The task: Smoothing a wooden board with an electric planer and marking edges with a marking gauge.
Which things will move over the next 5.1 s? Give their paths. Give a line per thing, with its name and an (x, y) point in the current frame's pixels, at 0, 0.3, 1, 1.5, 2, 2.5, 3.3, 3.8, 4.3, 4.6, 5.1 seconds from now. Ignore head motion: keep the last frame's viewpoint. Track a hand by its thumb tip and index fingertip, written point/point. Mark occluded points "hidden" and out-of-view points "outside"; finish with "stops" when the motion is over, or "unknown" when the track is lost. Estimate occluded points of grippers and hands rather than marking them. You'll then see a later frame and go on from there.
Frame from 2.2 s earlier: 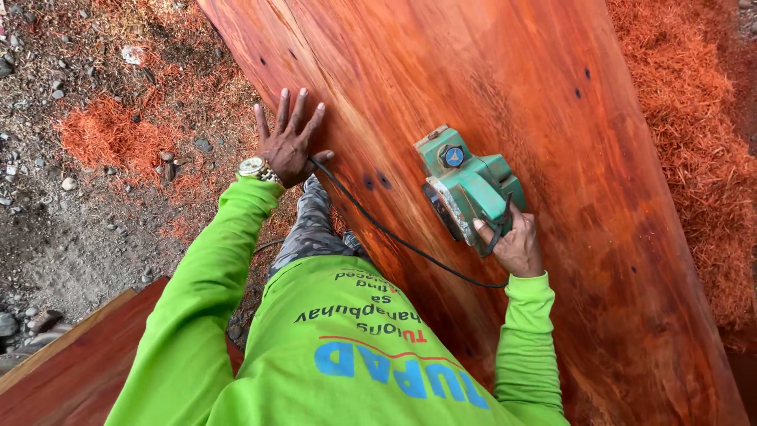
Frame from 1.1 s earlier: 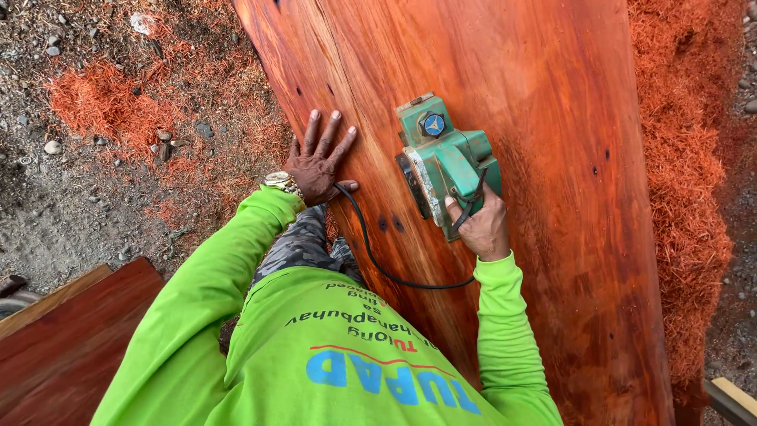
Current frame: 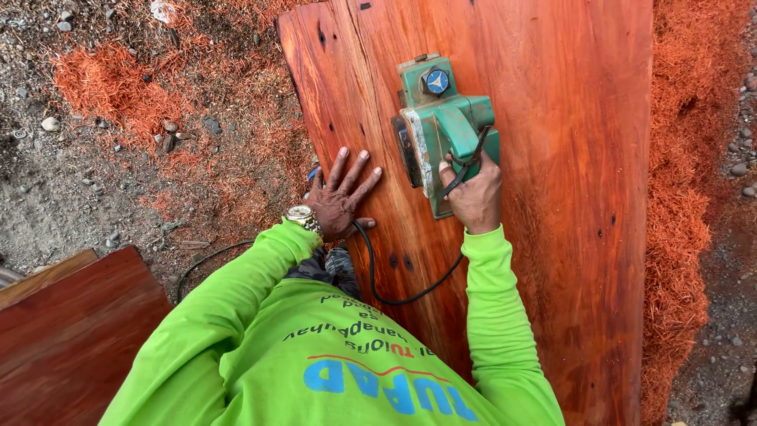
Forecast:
green electric planer: (446, 133) (440, 113) (431, 70) (423, 37) (419, 7) outside (483, 206) (512, 342) (518, 318) (514, 285) (513, 238)
left hand: (372, 225)/(379, 170) (375, 223)/(378, 169) (372, 224)/(378, 171) (374, 223)/(378, 170) (373, 224)/(376, 170) (372, 224)/(376, 170) (351, 223)/(356, 184) (403, 287)/(420, 254) (379, 254)/(407, 198) (386, 252)/(405, 192) (389, 251)/(405, 192)
right hand: (445, 165)/(450, 159) (441, 147)/(444, 141) (432, 106)/(436, 101) (425, 70)/(428, 66) (418, 35)/(426, 22) (409, 4)/outside (479, 235)/(495, 226) (511, 380)/(524, 377) (515, 347)/(532, 346) (510, 316)/(527, 314) (513, 262)/(523, 262)

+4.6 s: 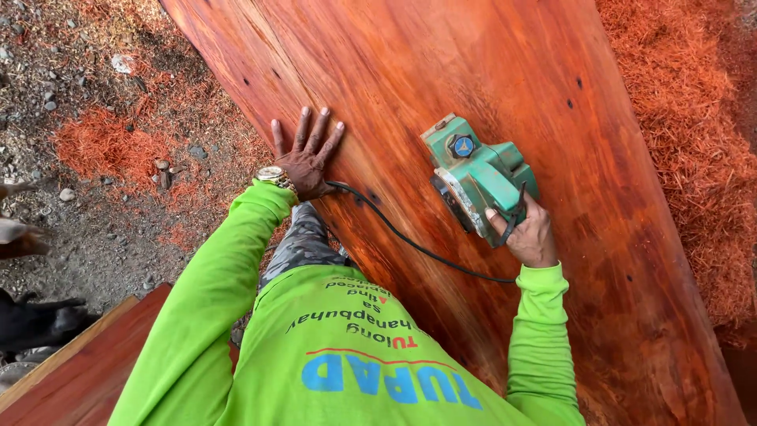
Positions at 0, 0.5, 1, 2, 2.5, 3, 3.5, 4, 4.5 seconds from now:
green electric planer: (479, 180) (454, 127) (417, 68) outside outside outside outside outside (401, 184)
left hand: (346, 192)/(342, 125) (349, 190)/(342, 125) (347, 190)/(341, 126) (346, 191)/(344, 124) (350, 187)/(342, 121) (346, 187)/(342, 120) (343, 188)/(340, 118) (286, 167)/(299, 153) (392, 203)/(415, 197)
right hand: (483, 213)/(503, 206) (461, 151)/(474, 148) (422, 100)/(432, 90) (374, 8)/(380, 3) outside outside outside outside (381, 219)/(389, 226)

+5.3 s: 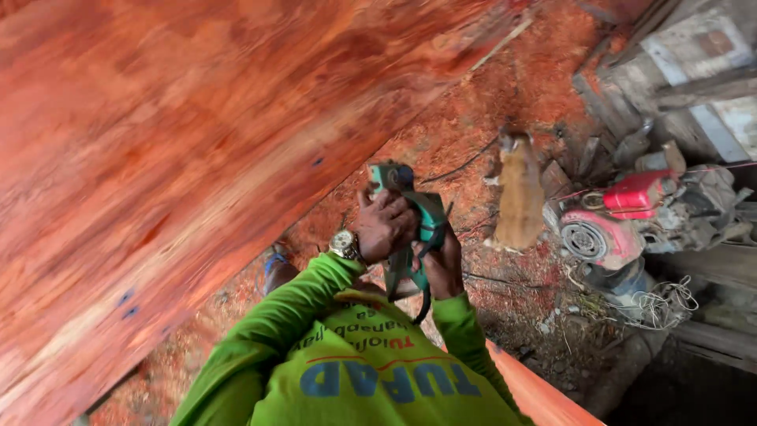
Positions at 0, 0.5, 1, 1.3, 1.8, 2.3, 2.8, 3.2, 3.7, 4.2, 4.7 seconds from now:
green electric planer: (412, 222) (501, 220) (564, 131) (609, 100) (697, 88) outside outside outside outside outside outside
wooden marking gauge: hidden hidden hidden hidden hidden hidden (730, 28) (730, 28) (730, 28) (742, 19) (743, 3)
left hand: (418, 219)/(410, 220) (359, 172)/(354, 131) (381, 136)/(394, 94) (422, 112)/(442, 68) (523, 27)/outside (606, 38)/(601, 31) outside outside outside outside outside
right hand: (414, 243)/(421, 229) (515, 225)/(515, 232) (565, 153)/(569, 150) (601, 129)/(608, 127) (667, 117)/(671, 121) (744, 80)/(752, 89) outside outside outside outside outside

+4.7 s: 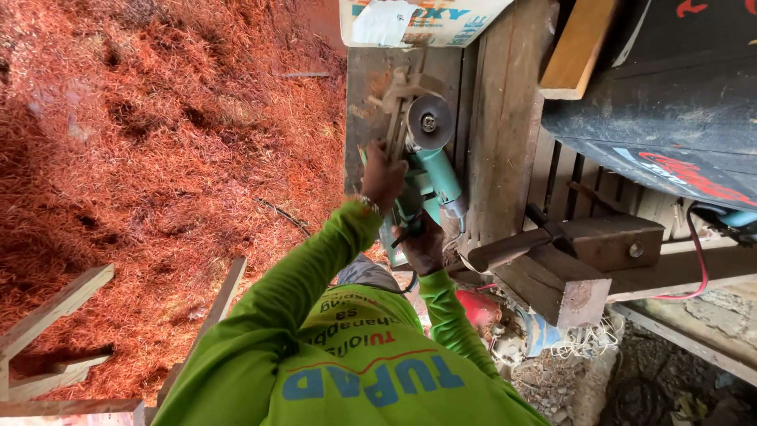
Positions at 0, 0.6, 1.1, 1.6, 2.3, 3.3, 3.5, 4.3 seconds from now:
green electric planer: (409, 201) (395, 179) (393, 148) (373, 174) outside hidden hidden hidden
wooden marking gauge: (405, 92) (379, 88) (295, 151) (251, 216) (229, 341) outside outside outside
left hand: (402, 160)/(391, 148) (368, 161)/(359, 152) (290, 246)/(296, 233) (251, 336)/(258, 310) outside outside outside/(128, 422) outside
right hand: (388, 224)/(401, 224) (390, 205)/(402, 201) (391, 173)/(402, 168) (374, 186)/(398, 170) outside outside outside outside

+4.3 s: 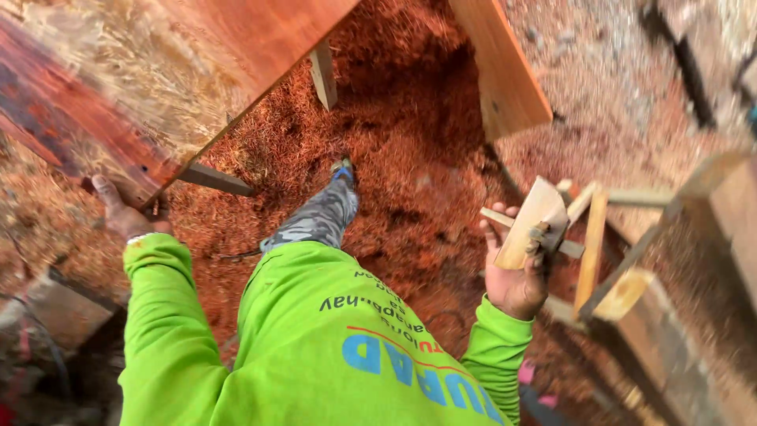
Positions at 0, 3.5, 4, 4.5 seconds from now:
wooden marking gauge: (535, 227) outside outside (243, 71)
right hand: (531, 259)/(535, 216) (337, 18)/(322, 19) (323, 13)/(303, 9) (253, 92)/(240, 103)

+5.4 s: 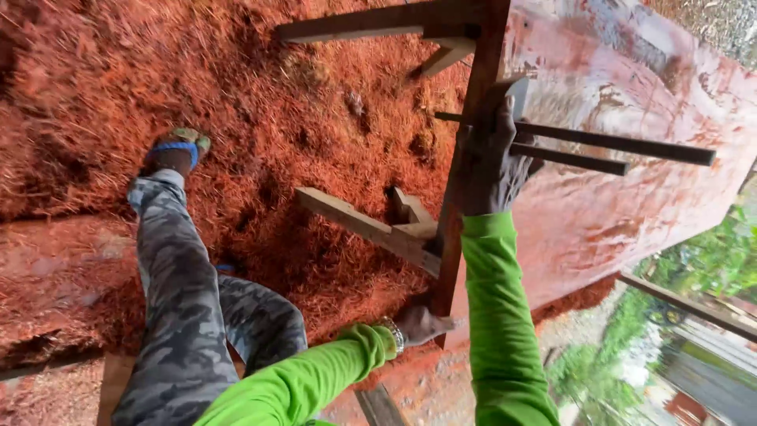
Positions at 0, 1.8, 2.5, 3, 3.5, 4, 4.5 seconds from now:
wooden marking gauge: (511, 128) (532, 4) (523, 19) outside outside outside outside
left hand: (455, 317)/(453, 324) (460, 316)/(460, 287) (462, 317)/(458, 311) (333, 262)/(332, 246) outside outside outside
right hand: (471, 126)/(507, 100) (473, 27)/outside outside outside outside outside outside

